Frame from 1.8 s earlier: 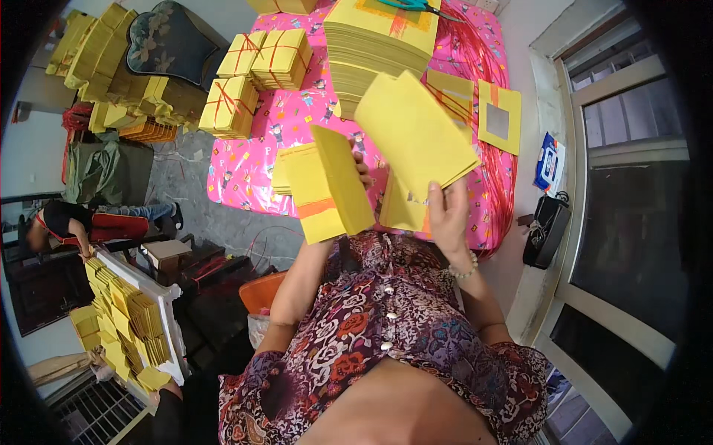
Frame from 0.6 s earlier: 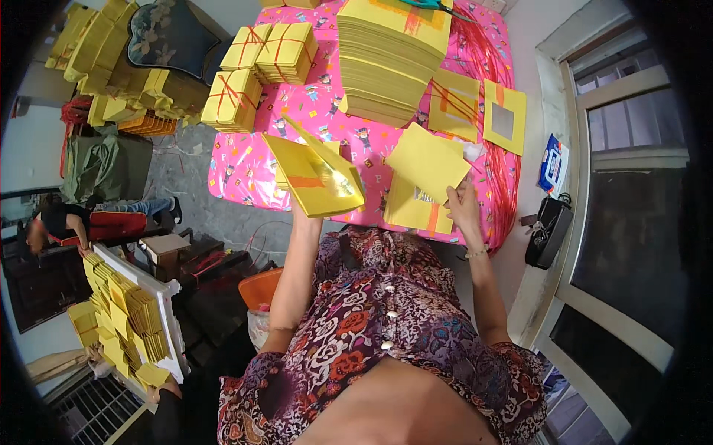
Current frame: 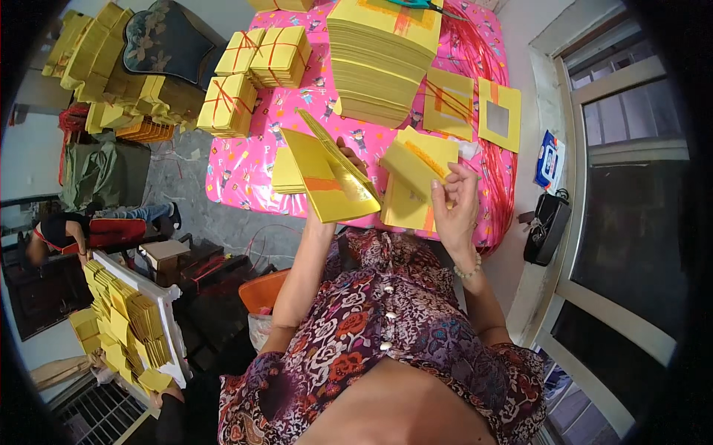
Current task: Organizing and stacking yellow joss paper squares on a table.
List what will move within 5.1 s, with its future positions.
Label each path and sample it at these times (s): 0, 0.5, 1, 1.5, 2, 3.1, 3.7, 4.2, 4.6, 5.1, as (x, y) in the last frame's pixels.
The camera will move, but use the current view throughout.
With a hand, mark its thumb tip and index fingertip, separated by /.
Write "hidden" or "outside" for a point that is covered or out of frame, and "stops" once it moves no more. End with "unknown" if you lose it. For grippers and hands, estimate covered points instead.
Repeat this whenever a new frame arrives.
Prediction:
folded yellow joss paper bundle: (331, 172) (332, 176) (338, 186) (342, 186) (337, 187) (391, 199) (397, 189) (390, 200) (386, 202) (396, 196)
thin folded yellow joss paper: hidden hidden hidden (358, 169) (385, 163) (476, 198) (472, 193) (479, 193) stops
left hand: (326, 151)/(340, 139) (333, 155)/(345, 142) (341, 158)/(357, 144) (345, 160)/(366, 142) (337, 156)/(359, 142) (348, 180)/(353, 172) (368, 176)/(367, 160) (360, 168)/(368, 165) (353, 167)/(368, 164) (351, 158)/(370, 163)
right hand: (435, 182)/(452, 166) (410, 205)/(419, 190) (380, 215)/(388, 196) (384, 213)/(389, 202) (413, 193)/(412, 195) (484, 207)/(483, 199) (486, 200)/(498, 192) (431, 216)/(430, 195) (426, 221)/(420, 208) (438, 216)/(439, 187)

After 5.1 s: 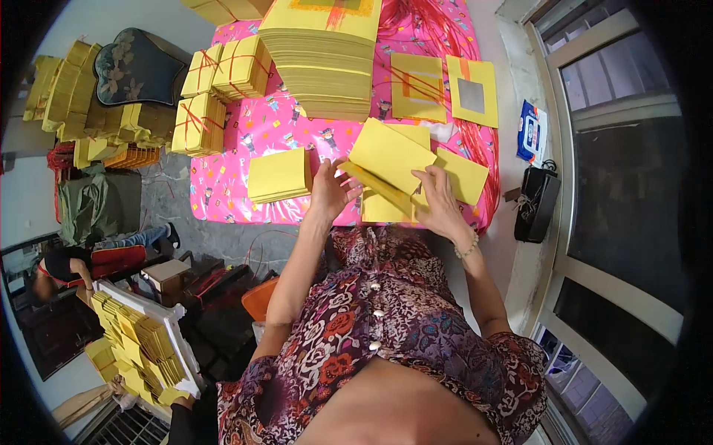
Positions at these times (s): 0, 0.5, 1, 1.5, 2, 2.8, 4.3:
folded yellow joss paper bundle: (377, 189) (390, 163) (395, 154) (372, 162) (346, 187) (341, 187) (341, 184)
folded yellow joss paper bundle: (393, 154) (393, 154) (398, 152) (378, 164) (353, 192) (324, 202) (328, 175)
left hand: (327, 158)/(347, 159) (353, 165)/(353, 156) (360, 156)/(356, 154) (339, 157)/(339, 146) (326, 156)/(343, 145) (343, 143)/(360, 127) (320, 148)/(342, 137)
right hand: (422, 203)/(419, 174) (412, 186)/(415, 177) (413, 184)/(416, 176) (415, 183)/(423, 168) (393, 190)/(405, 190) (367, 236)/(371, 203) (416, 173)/(409, 178)

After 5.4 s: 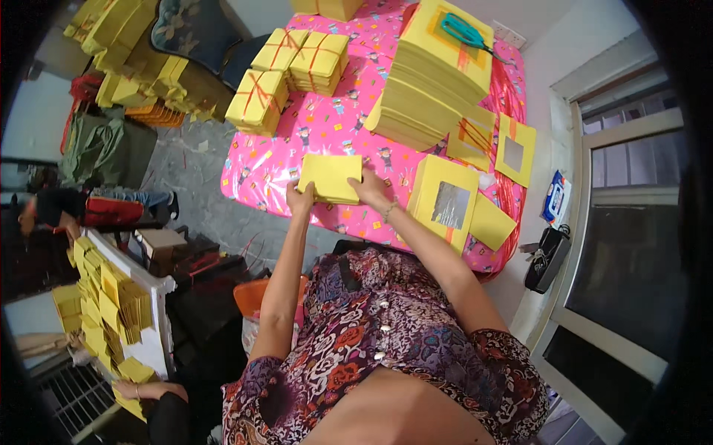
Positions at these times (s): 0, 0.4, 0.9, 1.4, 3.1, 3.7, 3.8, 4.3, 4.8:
yellow joss paper sheets with silver foil: (446, 202) (446, 202) (446, 202) (446, 202) (449, 205) (456, 198) (456, 197) (458, 184) (453, 181)
left hand: (312, 180)/(300, 179) (322, 186)/(300, 173) (344, 196)/(324, 168) (339, 193)/(320, 166) (422, 241)/(421, 240) (427, 221)/(430, 213) (427, 217)/(430, 209) (445, 223)/(464, 197) (447, 221)/(457, 190)
right hand: (347, 178)/(354, 173) (350, 183)/(360, 180) (348, 189)/(361, 180) (423, 217)/(425, 210) (447, 248)/(452, 246) (462, 227)/(465, 224) (463, 225)/(467, 220) (466, 183)/(472, 183) (451, 168)/(452, 157)

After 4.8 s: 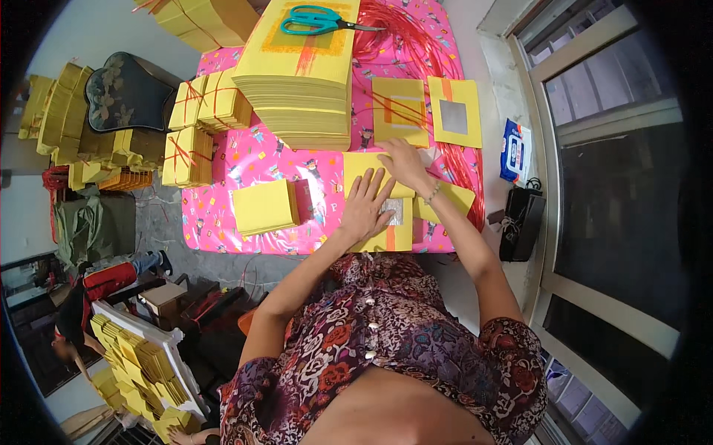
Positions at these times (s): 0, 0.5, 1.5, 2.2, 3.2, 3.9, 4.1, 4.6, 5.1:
yellow joss paper sheets with silver foil: (378, 174) (376, 173) (379, 175) (378, 174) (415, 173) (440, 201) (438, 200) (449, 203) (449, 203)
left hand: (392, 212)/(392, 178) (394, 214)/(391, 180) (393, 221)/(386, 179) (388, 222)/(378, 177) (392, 190)/(410, 168) (368, 226)/(379, 207) (367, 228)/(378, 211) (373, 254)/(376, 224) (372, 247)/(373, 237)
right hand: (381, 156)/(380, 144) (375, 159)/(373, 152) (394, 193)/(399, 190) (389, 194)/(395, 187) (433, 181)/(433, 171) (455, 211)/(458, 206) (452, 210)/(459, 205) (425, 221)/(430, 210) (401, 247)/(403, 235)

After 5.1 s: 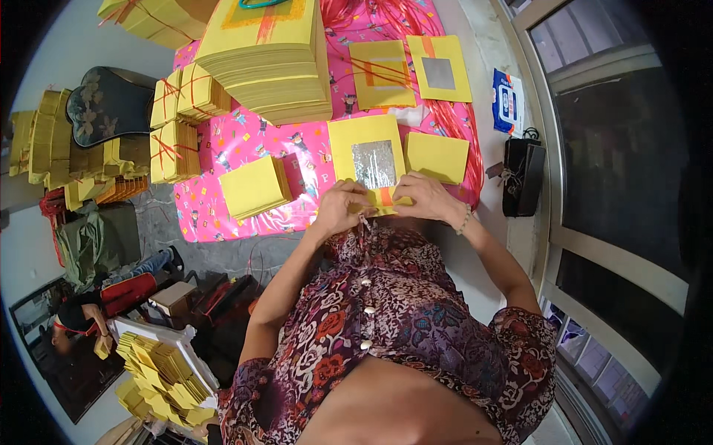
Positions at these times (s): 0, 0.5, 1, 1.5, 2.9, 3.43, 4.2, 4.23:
yellow joss paper sheets with silver foil: (369, 164) (369, 162) (368, 162) (366, 146) (365, 140) stops
left hand: (370, 213)/(369, 203) (370, 203)/(368, 200) (371, 203)/(367, 200) (378, 197)/(380, 176) (391, 186)/(382, 145) unknown
right hand: (399, 210)/(400, 198) (397, 198)/(400, 195) (397, 197)/(401, 196) (396, 145)/(402, 145) (361, 121)/(360, 116) (387, 161)/(393, 156) (383, 167)/(390, 157) (384, 167)/(391, 156)

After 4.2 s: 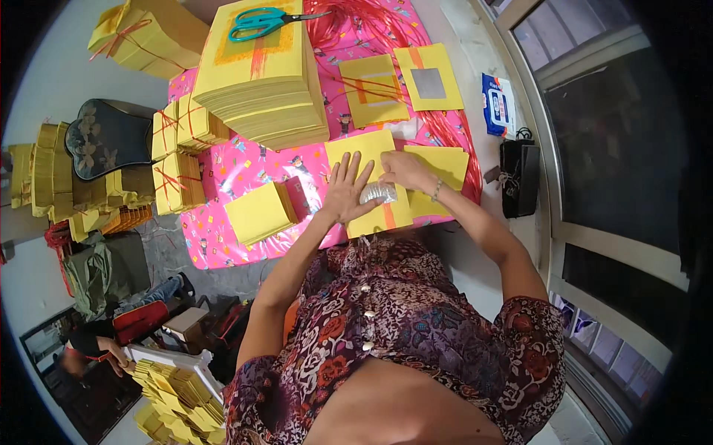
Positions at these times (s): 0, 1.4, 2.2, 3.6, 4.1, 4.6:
yellow joss paper sheets with silver foil: (441, 171) (438, 182) (446, 152) hidden hidden hidden
yellow joss paper sheets with silver foil: (362, 158) (504, 149) (440, 177) (428, 168) (432, 173) (432, 173)
left hand: (380, 203)/(370, 162) (422, 238)/(429, 224) (406, 162)/(416, 154) (424, 211)/(427, 193) (374, 238)/(374, 213) (371, 227)/(369, 222)
right hand: (383, 182)/(389, 171) (512, 176)/(507, 157) (454, 185)/(450, 171) (445, 179)/(453, 171) (399, 229)/(397, 207) (397, 220)/(402, 213)

